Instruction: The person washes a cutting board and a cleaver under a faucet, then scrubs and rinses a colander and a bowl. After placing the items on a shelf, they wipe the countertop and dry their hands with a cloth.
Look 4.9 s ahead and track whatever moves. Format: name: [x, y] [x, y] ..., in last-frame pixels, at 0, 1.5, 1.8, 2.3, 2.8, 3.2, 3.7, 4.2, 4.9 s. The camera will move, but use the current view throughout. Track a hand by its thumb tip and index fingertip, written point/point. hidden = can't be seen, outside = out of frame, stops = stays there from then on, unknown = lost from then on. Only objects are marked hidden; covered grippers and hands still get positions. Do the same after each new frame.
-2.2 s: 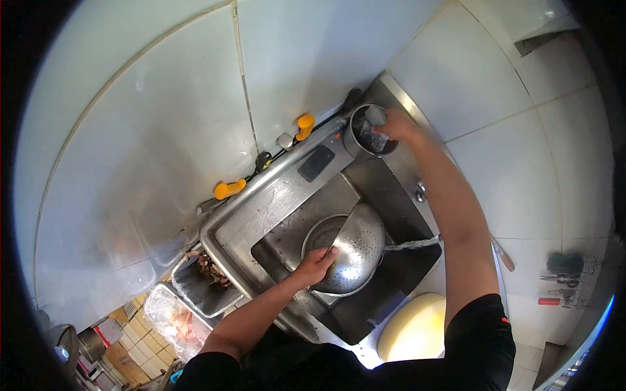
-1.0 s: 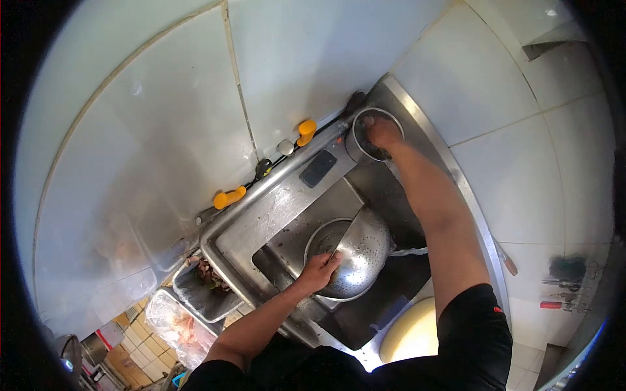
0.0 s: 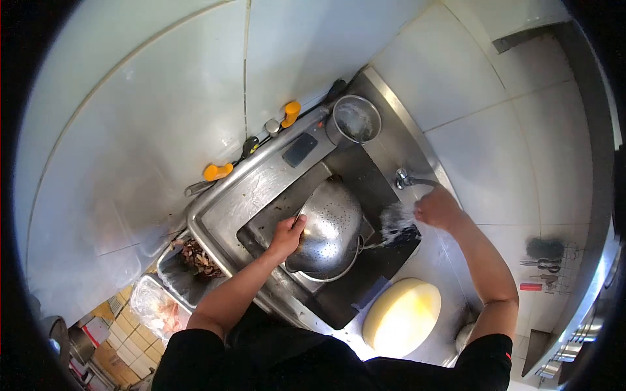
large steel colander: [328, 227] [329, 237] [330, 238] [330, 235] [330, 233] [337, 239] [340, 238] [333, 233] [362, 284]
green scouring sponge: [358, 122] hidden hidden hidden hidden hidden [353, 120] [376, 154] [390, 225]
left hand: [304, 217]/[303, 231] [304, 233]/[305, 247] [305, 232]/[305, 248] [304, 230]/[305, 245] [304, 230]/[306, 243] [319, 235]/[321, 243] [324, 241]/[325, 242] [313, 222]/[310, 237] [354, 275]/[330, 277]
right hand: [419, 222]/[423, 214] [414, 149]/[422, 137] [413, 149]/[421, 137] [413, 147]/[422, 136] [414, 150]/[422, 142] [401, 211]/[406, 204] [350, 122]/[359, 109] [375, 158]/[386, 142] [390, 222]/[388, 213]

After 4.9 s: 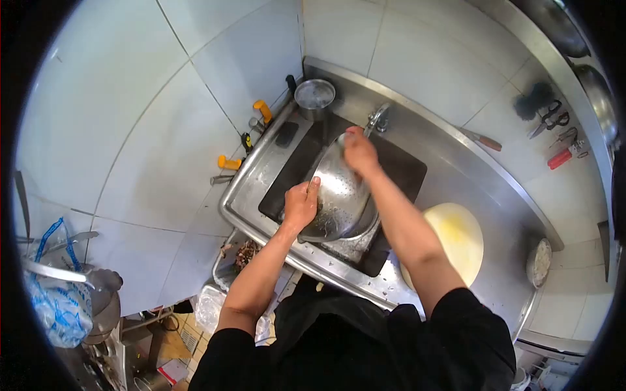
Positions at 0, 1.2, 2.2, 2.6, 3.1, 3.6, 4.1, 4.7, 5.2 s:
large steel colander: [337, 191] [321, 185] [334, 201] [323, 196] [341, 186] [324, 174] [312, 167] [309, 185] [318, 176]
green scouring sponge: [344, 140] [376, 170] hidden hidden hidden [372, 155] [314, 101] [332, 146] [327, 212]
left hand: [318, 178]/[312, 195] [271, 177]/[292, 176] [309, 222]/[306, 218] [338, 242]/[326, 236] [288, 197]/[276, 194] [291, 187]/[289, 183] [290, 186]/[290, 186] [277, 201]/[279, 196] [279, 186]/[281, 182]
right hand: [344, 138]/[345, 136] [387, 175]/[383, 163] [370, 148]/[360, 156] [387, 182]/[368, 191] [389, 203]/[394, 196] [375, 148]/[377, 146] [309, 104]/[313, 95] [337, 132]/[337, 132] [326, 212]/[327, 205]

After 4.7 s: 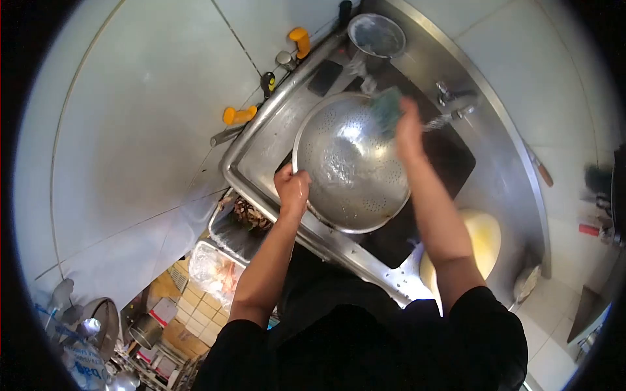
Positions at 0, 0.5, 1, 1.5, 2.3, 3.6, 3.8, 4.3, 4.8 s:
large steel colander: [352, 162] [372, 161] [374, 176] [388, 190] [412, 158] [391, 148] [388, 159] [405, 171] [441, 191]
green scouring sponge: [386, 110] [363, 193] [394, 176] [349, 136] hidden [376, 36] stops
left hand: [306, 177]/[308, 170] [315, 166]/[321, 163] [328, 175]/[338, 159] [348, 178]/[357, 169] [380, 147]/[386, 148] [376, 104]/[376, 101] [362, 114]/[357, 111] [387, 128]/[379, 123] [418, 137]/[415, 123]
right hand: [406, 103]/[400, 98] [361, 191]/[362, 181] [387, 180]/[387, 169] [357, 140]/[366, 128] [358, 156]/[361, 141] [447, 151]/[438, 146] [450, 129]/[441, 127] [448, 126]/[451, 122] [482, 226]/[486, 222]

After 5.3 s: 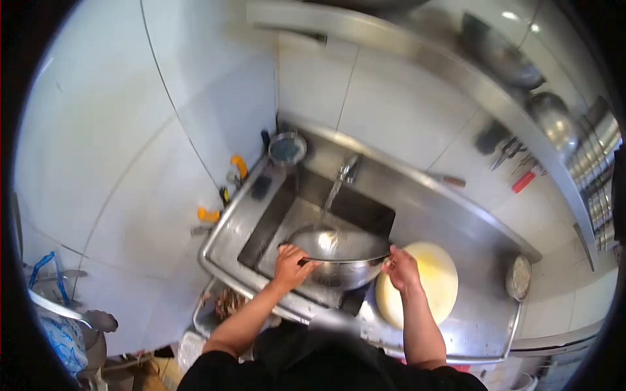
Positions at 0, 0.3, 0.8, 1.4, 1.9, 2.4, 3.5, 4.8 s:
large steel colander: [340, 258] [310, 272] [155, 266] hidden outside outside hidden hidden
smaller steel colander: [309, 259] [309, 259] [309, 259] [309, 259] [309, 259] [309, 259] [310, 246] [344, 226]
green scouring sponge: [286, 150] [286, 150] [286, 150] [286, 150] [286, 150] [286, 150] [286, 150] [284, 132]
left hand: [317, 264]/[307, 260] [302, 255]/[278, 249] [153, 327]/[88, 288] unknown
right hand: [393, 247]/[391, 250] [471, 197]/[472, 194] outside unknown

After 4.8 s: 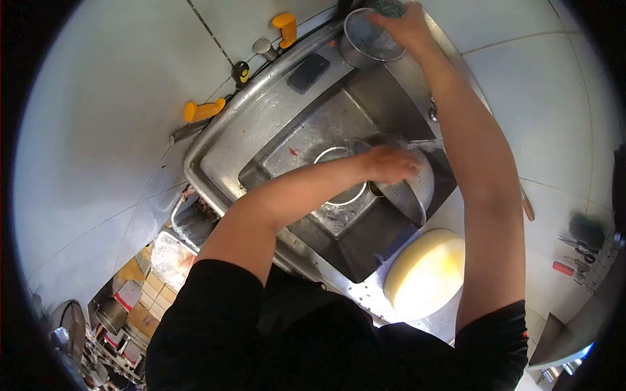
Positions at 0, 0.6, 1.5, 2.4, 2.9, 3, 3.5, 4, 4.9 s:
smaller steel colander: [406, 184] [366, 167] [403, 170] [411, 161] [391, 177] [400, 179] [394, 179] [361, 163] [371, 159]
green scouring sponge: [388, 9] [402, 169] [358, 137] [360, 136] [418, 129] [390, 122] [378, 148] [389, 182] hidden
left hand: [400, 174]/[411, 173] [338, 131]/[335, 136] [357, 141]/[353, 155] [368, 136]/[367, 146] [341, 167]/[342, 165] [346, 168]/[349, 165] [349, 160]/[349, 159] [339, 123]/[331, 128] [326, 122]/[333, 141]
right hand: [389, 9]/[404, 13] [404, 168]/[407, 154] [356, 141]/[362, 134] [362, 142]/[366, 131] [425, 134]/[425, 130] [383, 130]/[396, 124] [378, 156]/[389, 149] [381, 197]/[382, 178] [426, 149]/[411, 147]

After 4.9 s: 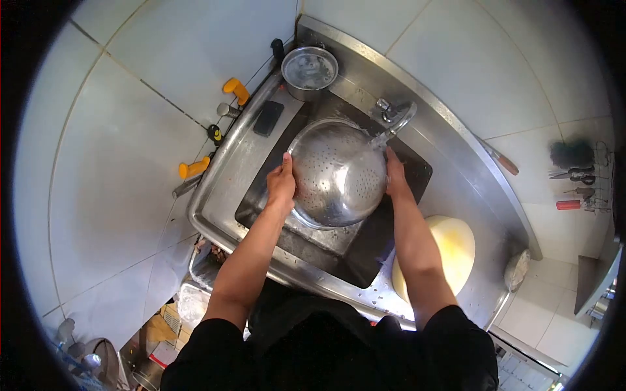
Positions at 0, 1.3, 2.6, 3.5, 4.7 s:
smaller steel colander: [337, 173] [346, 180] [337, 228] [488, 294] hidden
green scouring sponge: hidden [372, 198] [303, 79] hidden hidden
left hand: [287, 154]/[299, 168] [347, 143]/[340, 154] [328, 226]/[294, 217] [303, 251]/[308, 236] unknown
right hand: [388, 149]/[376, 152] [379, 196]/[375, 195] [364, 229]/[395, 194] [497, 348]/[497, 328] unknown

